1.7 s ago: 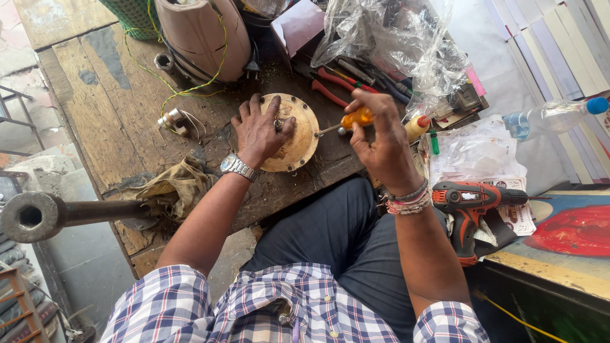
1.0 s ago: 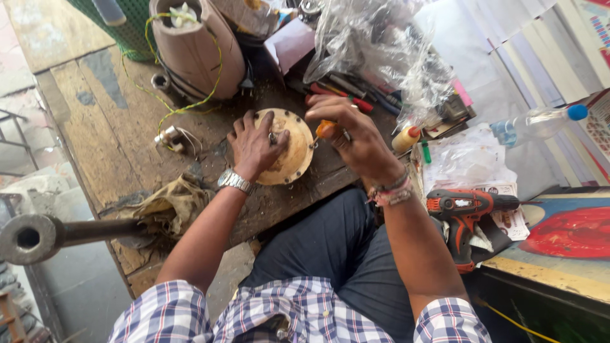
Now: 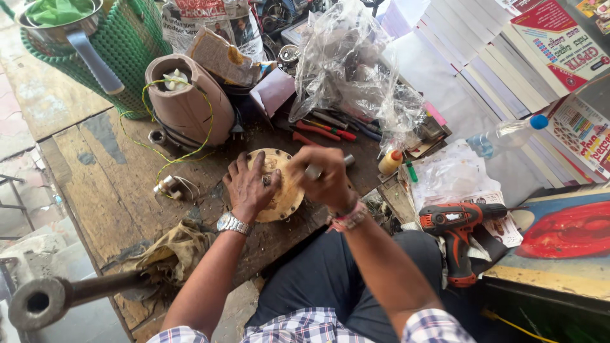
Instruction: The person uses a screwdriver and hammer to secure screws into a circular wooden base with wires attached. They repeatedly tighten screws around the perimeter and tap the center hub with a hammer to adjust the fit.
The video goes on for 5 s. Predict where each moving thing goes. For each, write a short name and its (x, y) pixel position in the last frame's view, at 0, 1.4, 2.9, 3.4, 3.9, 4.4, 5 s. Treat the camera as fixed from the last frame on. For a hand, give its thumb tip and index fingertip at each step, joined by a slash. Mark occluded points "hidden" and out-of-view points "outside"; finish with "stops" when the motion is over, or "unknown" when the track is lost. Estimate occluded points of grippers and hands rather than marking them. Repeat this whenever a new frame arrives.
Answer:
orange-handled screwdriver: (311, 175) (340, 215) (337, 217) (338, 211) (347, 156) (344, 149) (346, 144)
left hand: (277, 173)/(261, 151) (272, 172)/(264, 189) (260, 167)/(258, 187) (265, 170)/(265, 186) (269, 178)/(237, 157) (266, 175)/(241, 156) (266, 173)/(239, 157)
right hand: (291, 167)/(290, 167) (278, 216)/(279, 170) (272, 217)/(283, 171) (275, 217)/(278, 173) (341, 164)/(350, 156) (353, 152)/(353, 148) (338, 178)/(346, 163)

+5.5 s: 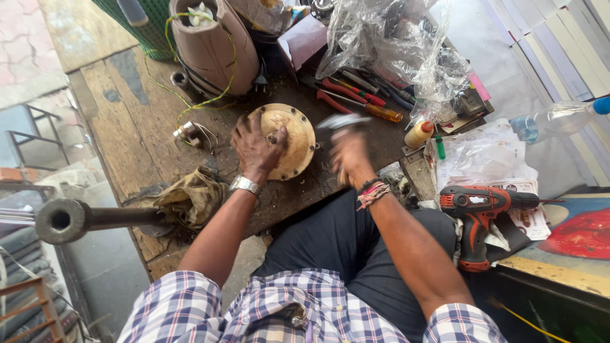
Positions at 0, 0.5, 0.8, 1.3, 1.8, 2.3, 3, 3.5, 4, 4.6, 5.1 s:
ball-peen hammer with wooden handle: (343, 138) (364, 139) (367, 143) (367, 143) (367, 143) (367, 143) (364, 136) (386, 128) (357, 141) (365, 148) (365, 148)
left hand: (283, 133)/(257, 113) (283, 132)/(257, 110) (293, 134)/(286, 117) (283, 125)/(287, 126) (280, 124)/(282, 128) (290, 122)/(274, 140) (285, 130)/(260, 107) (287, 132)/(253, 121) (290, 135)/(256, 121) (289, 122)/(278, 143) (288, 111)/(279, 134)
right hand: (349, 130)/(345, 138) (364, 149)/(363, 125) (296, 169)/(311, 130) (275, 179)/(289, 134) (284, 179)/(285, 134) (282, 174)/(284, 133) (359, 153)/(373, 136) (388, 123)/(373, 131) (353, 153)/(362, 143) (281, 186)/(296, 140) (281, 184)/(295, 136)

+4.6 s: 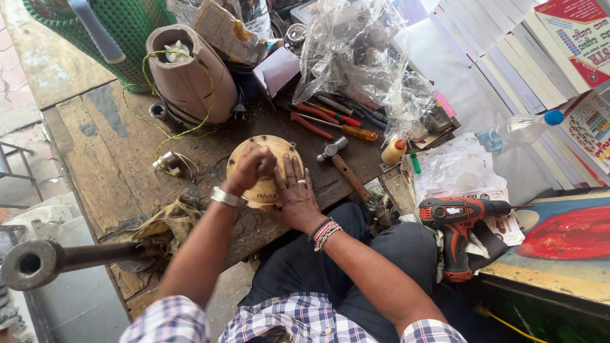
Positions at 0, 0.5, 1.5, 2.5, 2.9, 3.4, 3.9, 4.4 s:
ball-peen hammer with wooden handle: (343, 168) (343, 168) (339, 155) (343, 166) (343, 166) (343, 166) (343, 166) (338, 164)
left hand: (268, 147)/(259, 167) (266, 136)/(259, 159) (272, 157)/(245, 139) (272, 164)/(251, 144) (265, 148)/(265, 168) (263, 164)/(268, 167) (251, 162)/(259, 150) (264, 162)/(238, 141)
right hand: (265, 209)/(276, 163) (265, 207)/(275, 160) (337, 163)/(345, 149) (313, 179)/(321, 156) (262, 202)/(272, 158) (265, 203)/(272, 158) (278, 192)/(285, 158) (334, 178)/(345, 163)

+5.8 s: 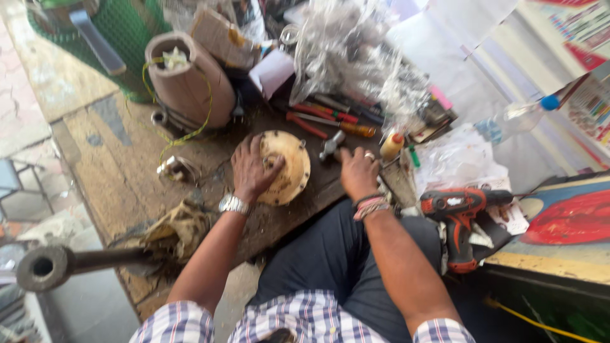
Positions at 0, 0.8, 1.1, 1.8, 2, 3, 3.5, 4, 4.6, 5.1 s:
ball-peen hammer with wooden handle: (340, 156) (351, 165) (351, 165) (351, 165) (351, 165) (347, 135) (328, 140) (345, 140) (358, 164) (358, 164)
left hand: (283, 158)/(260, 133) (272, 160)/(276, 163) (281, 150)/(275, 168) (262, 160)/(269, 166) (271, 149)/(271, 171) (280, 156)/(254, 140) (282, 156)/(258, 139) (282, 160)/(259, 141) (282, 151)/(281, 151) (272, 155)/(275, 155)
right hand: (347, 162)/(344, 147) (279, 192)/(282, 153) (275, 202)/(284, 156) (275, 191)/(278, 152) (272, 202)/(283, 158) (346, 142)/(346, 135) (331, 140)/(331, 125) (343, 154)/(345, 133) (277, 203)/(289, 155) (278, 198)/(288, 153)

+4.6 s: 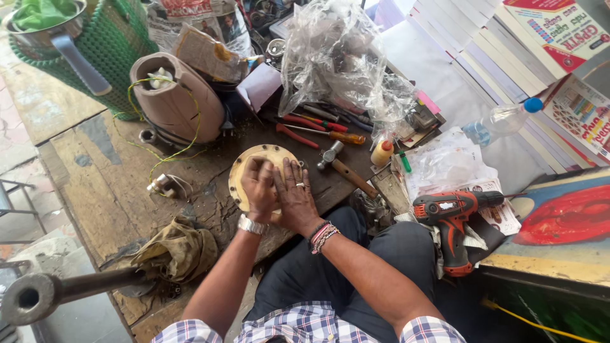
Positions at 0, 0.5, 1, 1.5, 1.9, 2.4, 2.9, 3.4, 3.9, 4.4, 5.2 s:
ball-peen hammer with wooden handle: (344, 171) (344, 171) (344, 171) (339, 164) (335, 154) (328, 149) (329, 146) (344, 159) (343, 168) stops
left hand: (268, 162)/(267, 163) (257, 168)/(261, 167) (247, 170)/(255, 162) (267, 164)/(241, 150) (257, 169)/(241, 150) (251, 166)/(234, 151) (252, 169)/(234, 154) (269, 165)/(251, 148) (264, 161)/(269, 161) (264, 166)/(265, 163) (240, 157)/(259, 165)
right hand: (267, 215)/(276, 165) (269, 209)/(275, 163) (265, 215)/(272, 162) (337, 182)/(350, 167) (335, 159)/(342, 151) (329, 148)/(326, 155) (327, 150)/(325, 157) (352, 166)/(349, 151) (267, 217)/(273, 167) (264, 212)/(270, 166) (272, 210)/(268, 167)

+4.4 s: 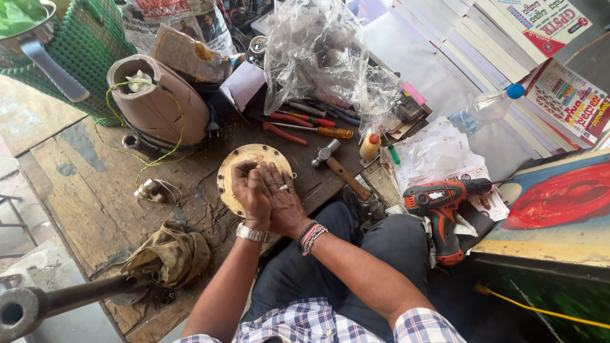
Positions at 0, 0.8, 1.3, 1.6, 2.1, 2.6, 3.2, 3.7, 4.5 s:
orange-handled screwdriver: (321, 131) (321, 131) (319, 133) (319, 131) (297, 134) (289, 153) (254, 151) (245, 141) (211, 145)
left hand: (252, 170)/(254, 166) (228, 161)/(248, 168) (262, 167)/(240, 151) (257, 166)/(245, 151) (258, 159)/(246, 145) (262, 162)/(247, 146) (262, 162)/(248, 145) (262, 159)/(251, 143) (256, 161)/(246, 145)
right hand: (255, 216)/(260, 169) (263, 213)/(258, 170) (340, 145)/(339, 134) (341, 133)/(340, 130) (316, 130)/(322, 114) (325, 136)/(331, 119) (288, 131)/(284, 119) (283, 108)/(278, 123) (271, 135)/(256, 128)

